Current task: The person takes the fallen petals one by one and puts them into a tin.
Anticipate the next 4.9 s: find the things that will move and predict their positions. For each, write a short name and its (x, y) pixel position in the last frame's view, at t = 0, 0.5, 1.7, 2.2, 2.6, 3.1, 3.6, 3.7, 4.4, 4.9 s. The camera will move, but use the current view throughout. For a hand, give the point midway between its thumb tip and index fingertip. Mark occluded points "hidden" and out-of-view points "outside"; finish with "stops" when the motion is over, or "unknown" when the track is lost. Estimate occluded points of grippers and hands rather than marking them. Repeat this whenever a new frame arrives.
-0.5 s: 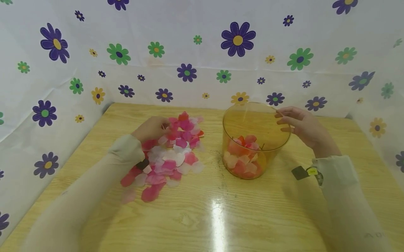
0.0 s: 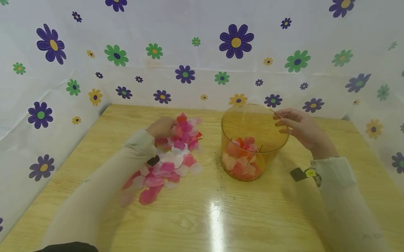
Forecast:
bunch of deep pink and pale pink petals: hidden hidden (171, 124) (195, 107) (238, 115) hidden hidden hidden hidden hidden

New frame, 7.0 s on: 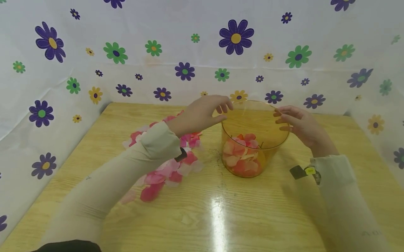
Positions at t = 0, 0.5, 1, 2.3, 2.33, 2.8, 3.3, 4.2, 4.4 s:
magenta petal bunch: hidden hidden (184, 135) (184, 135) (184, 135) (187, 137) (186, 132) (185, 123) (206, 108)
left hand: (221, 116) (178, 128) (175, 139) (177, 136) (177, 137) (186, 139) unknown

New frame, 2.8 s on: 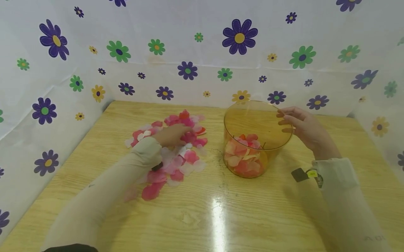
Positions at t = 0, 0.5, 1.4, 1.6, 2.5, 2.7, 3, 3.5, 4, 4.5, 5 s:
magenta petal bunch: (189, 137) (188, 132) (187, 122) (209, 108) hidden hidden hidden hidden hidden hidden hidden
bunch of white and magenta petals: hidden hidden (184, 143) (184, 143) (184, 143) (184, 143) (184, 143) (184, 143) (188, 140) (190, 138) (189, 128)

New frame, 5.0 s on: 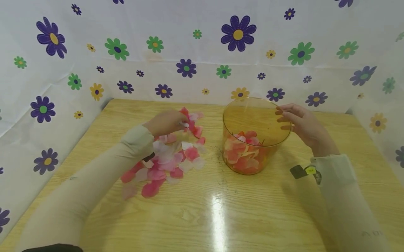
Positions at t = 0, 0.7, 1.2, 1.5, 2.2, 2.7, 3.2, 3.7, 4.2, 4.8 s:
bunch of white and magenta petals: (188, 126) (207, 101) (256, 108) (263, 114) (254, 140) stops
bunch of red-pink and white petals: (143, 133) (143, 133) (143, 133) (143, 133) (143, 133) hidden hidden hidden (144, 131) (150, 100)
left hand: (183, 129) (199, 109) (241, 113) (248, 118) (247, 117) (216, 116) (158, 125) (149, 134) (145, 130) (148, 107)

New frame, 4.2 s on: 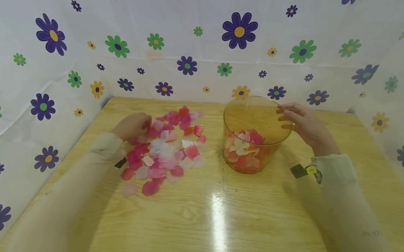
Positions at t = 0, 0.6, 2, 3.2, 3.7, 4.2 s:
bunch of red-pink and white petals: (145, 129) (150, 98) (254, 136) hidden hidden hidden
left hand: (145, 128) (148, 105) (256, 111) (182, 116) (166, 146) (164, 148)

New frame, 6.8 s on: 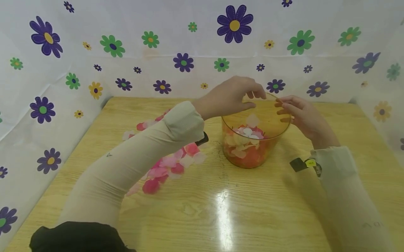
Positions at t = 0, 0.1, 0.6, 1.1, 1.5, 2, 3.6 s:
bunch of pink petals: (177, 168) (177, 168) (177, 168) (177, 168) (177, 168) (175, 160) hidden
left hand: (250, 104) (248, 104) (213, 108) (174, 145) (176, 160) (175, 160) unknown

